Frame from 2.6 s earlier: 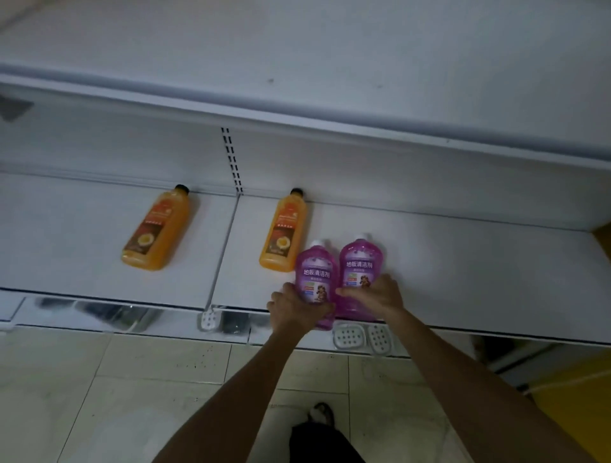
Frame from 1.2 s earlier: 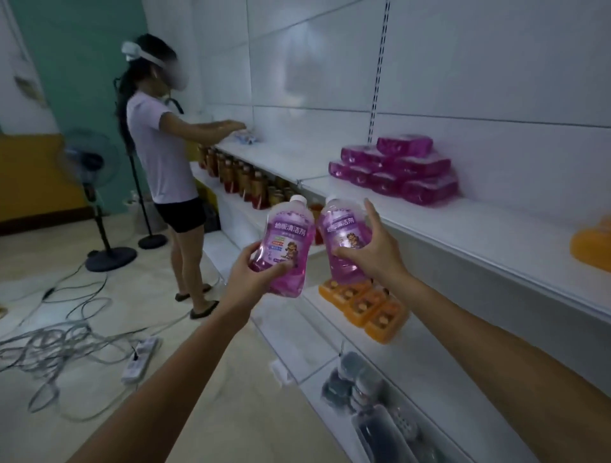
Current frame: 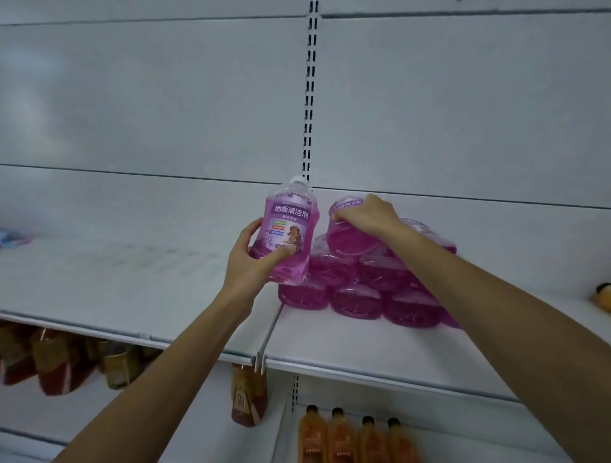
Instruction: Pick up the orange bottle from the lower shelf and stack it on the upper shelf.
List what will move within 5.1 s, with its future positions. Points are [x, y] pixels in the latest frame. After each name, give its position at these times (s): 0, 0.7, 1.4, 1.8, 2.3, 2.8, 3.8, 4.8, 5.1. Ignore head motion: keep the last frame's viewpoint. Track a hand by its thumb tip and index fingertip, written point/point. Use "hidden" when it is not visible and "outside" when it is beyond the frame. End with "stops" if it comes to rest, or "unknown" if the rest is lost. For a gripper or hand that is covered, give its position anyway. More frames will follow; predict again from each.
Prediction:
purple floor cleaner bottle: [287, 232] [358, 181] [397, 213] [392, 216] stops
purple floor cleaner bottle: [351, 227] [353, 242] stops
left hand: [292, 248]/[266, 219] [376, 173]/[339, 164] [428, 209]/[392, 182] [574, 300]/[548, 271] outside outside outside outside outside
right hand: [334, 214]/[354, 212] [430, 187]/[446, 216] [446, 212]/[446, 213] [598, 297]/outside outside outside outside outside/[464, 453] outside/[469, 436]

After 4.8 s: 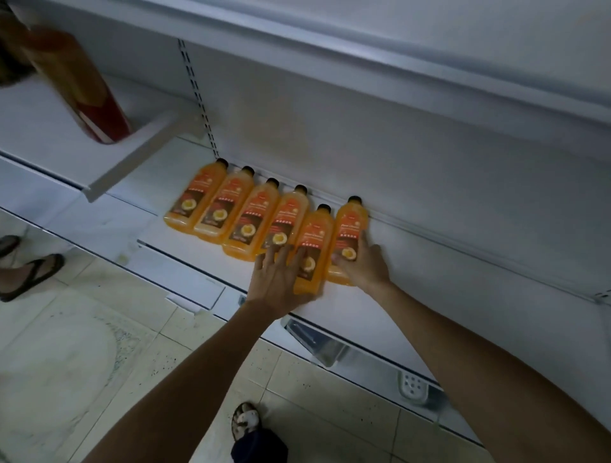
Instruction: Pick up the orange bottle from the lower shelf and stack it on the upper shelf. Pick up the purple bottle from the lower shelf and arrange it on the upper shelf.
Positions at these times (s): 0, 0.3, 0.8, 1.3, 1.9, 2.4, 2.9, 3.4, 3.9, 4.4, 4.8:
orange bottle with black cap: [311, 250] [316, 252] [324, 241] stops
left hand: [319, 290]/[302, 238] [310, 283]/[297, 228] [180, 414]/[202, 298] unknown
right hand: [329, 252]/[360, 229] [326, 239]/[359, 210] [280, 284]/[326, 222] unknown

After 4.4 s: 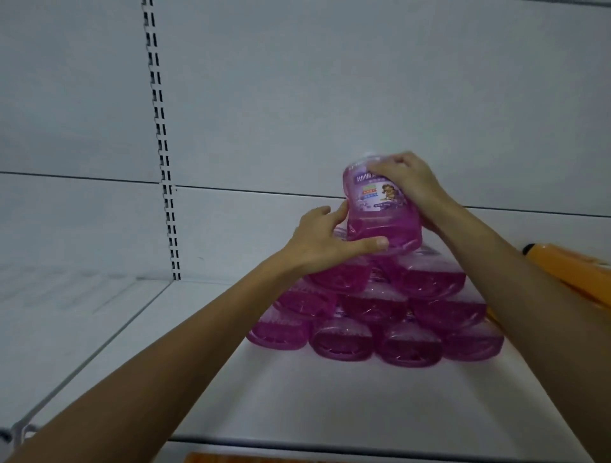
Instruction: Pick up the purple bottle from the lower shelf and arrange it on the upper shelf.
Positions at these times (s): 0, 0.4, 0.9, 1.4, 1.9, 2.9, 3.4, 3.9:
purple floor cleaner bottle: [381, 203] [242, 193] [191, 257] [171, 246] [171, 237] stops
purple floor cleaner bottle: [341, 270] [341, 270] [341, 270] [341, 270] [338, 260] [193, 281] [162, 261] [160, 258]
left hand: [397, 238]/[376, 217] [244, 245]/[227, 180] [187, 315]/[172, 284] [187, 315]/[178, 299] [337, 251]/[324, 255] [200, 337]/[183, 266] [163, 347]/[156, 333] [163, 347]/[156, 332]
right hand: [365, 164]/[374, 166] [224, 171]/[245, 107] [184, 255]/[184, 203] [169, 246]/[183, 187] [326, 224]/[341, 221] [183, 276]/[201, 204] [148, 267]/[159, 204] [146, 260]/[160, 201]

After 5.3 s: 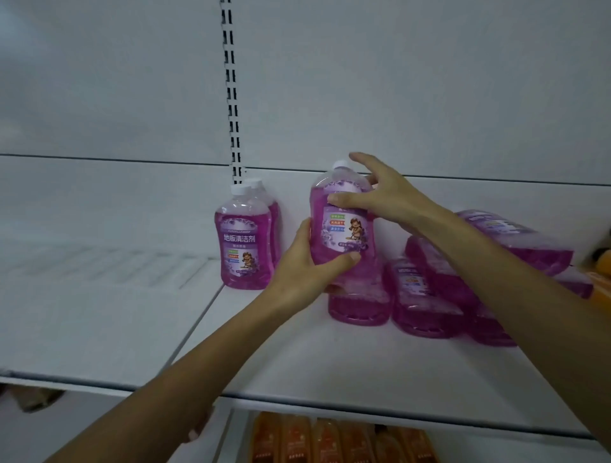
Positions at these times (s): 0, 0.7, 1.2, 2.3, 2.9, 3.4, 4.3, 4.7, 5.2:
purple floor cleaner bottle: [516, 242] [516, 242] [516, 242] [516, 242] [516, 242] [516, 242] [486, 244] [468, 204] [366, 251]
purple floor cleaner bottle: [343, 224] [300, 244] [296, 231] [313, 208] stops
purple floor cleaner bottle: [359, 299] [359, 299] [359, 299] [330, 272] [295, 245] stops
left hand: [356, 251]/[339, 218] [290, 324]/[287, 294] [290, 322]/[288, 299] [351, 340]/[315, 248] [297, 319]/[271, 307] [302, 319]/[292, 296] [532, 235]/[479, 268] [497, 227]/[483, 205] [377, 293]/[346, 227]
right hand: [329, 196]/[347, 152] [293, 250]/[298, 188] [289, 235]/[300, 173] [315, 264]/[334, 191] [288, 261]/[300, 191] [299, 252]/[311, 180] [469, 209]/[479, 228] [464, 153]/[474, 154] [365, 244]/[355, 182]

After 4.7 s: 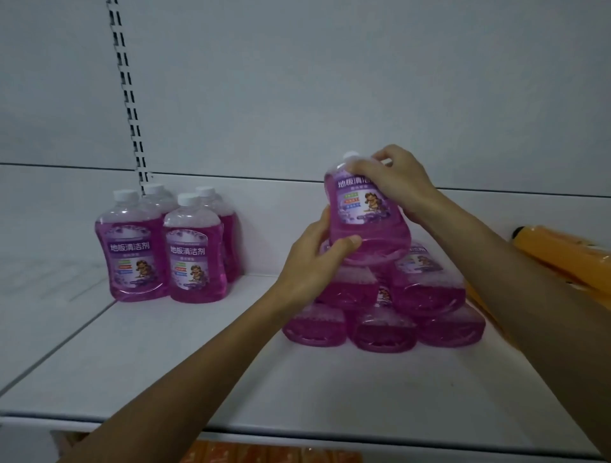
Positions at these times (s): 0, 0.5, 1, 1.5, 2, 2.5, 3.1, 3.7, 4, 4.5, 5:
purple floor cleaner bottle: [367, 210] [261, 258] [262, 245] [272, 216] stops
purple floor cleaner bottle: [348, 284] [348, 284] [348, 284] [348, 284] [346, 277] [332, 236] [246, 272] [247, 256] stops
purple floor cleaner bottle: [316, 324] [316, 324] [316, 324] [316, 324] [316, 324] [316, 324] [316, 324] [316, 324] [316, 324] [316, 306] [311, 281]
left hand: [364, 233]/[358, 211] [257, 301]/[226, 234] [236, 326]/[237, 301] [236, 325]/[240, 302] [326, 274]/[325, 288] [334, 255]/[330, 243] [251, 303]/[230, 260] [234, 334]/[233, 310] [241, 322]/[242, 307] [313, 308]/[296, 312] [318, 333]/[303, 283]
right hand: [348, 159]/[364, 160] [245, 251]/[246, 188] [244, 247]/[255, 190] [253, 224]/[283, 174] [311, 249]/[337, 251] [291, 209]/[327, 185] [226, 276]/[238, 197] [228, 269]/[239, 194] [240, 251]/[263, 185] [291, 281]/[315, 269] [288, 271]/[320, 211]

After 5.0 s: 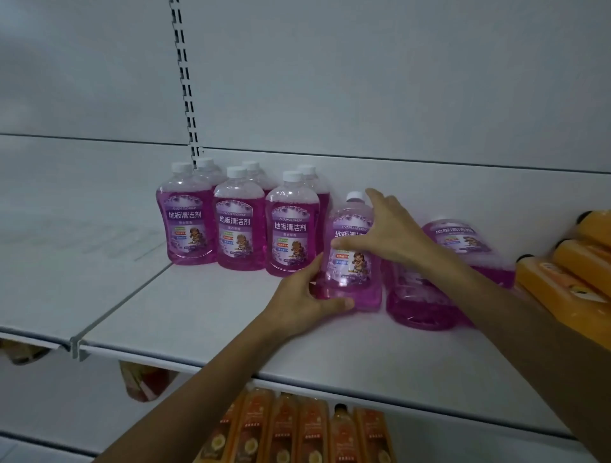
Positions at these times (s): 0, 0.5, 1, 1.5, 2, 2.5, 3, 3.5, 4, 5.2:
purple floor cleaner bottle: [466, 250] [466, 250] [466, 250] [466, 250] [473, 257] [429, 217] [361, 254] [346, 233] [350, 230] [350, 230]
purple floor cleaner bottle: [352, 253] [352, 248] [345, 221] [359, 212] [359, 212] [359, 212] [359, 212] hidden hidden hidden
purple floor cleaner bottle: [419, 299] [419, 299] [419, 299] [419, 299] [419, 299] [419, 299] [419, 299] [419, 299] [419, 299] [433, 259]
left hand: [356, 304]/[342, 257] [351, 307]/[330, 271] [347, 303]/[328, 285] [389, 279]/[376, 265] [478, 271]/[449, 290] [453, 249]/[406, 201] [361, 292]/[334, 240] [349, 311]/[325, 287] [353, 305]/[345, 285] [436, 308]/[408, 251]
right hand: [329, 244]/[362, 187] [346, 254]/[358, 182] [340, 227]/[348, 169] [411, 203]/[436, 156] [436, 230]/[453, 226] [399, 201]/[433, 155] [350, 250]/[361, 177] [335, 234]/[346, 171] [352, 223]/[373, 169] [429, 263]/[428, 185]

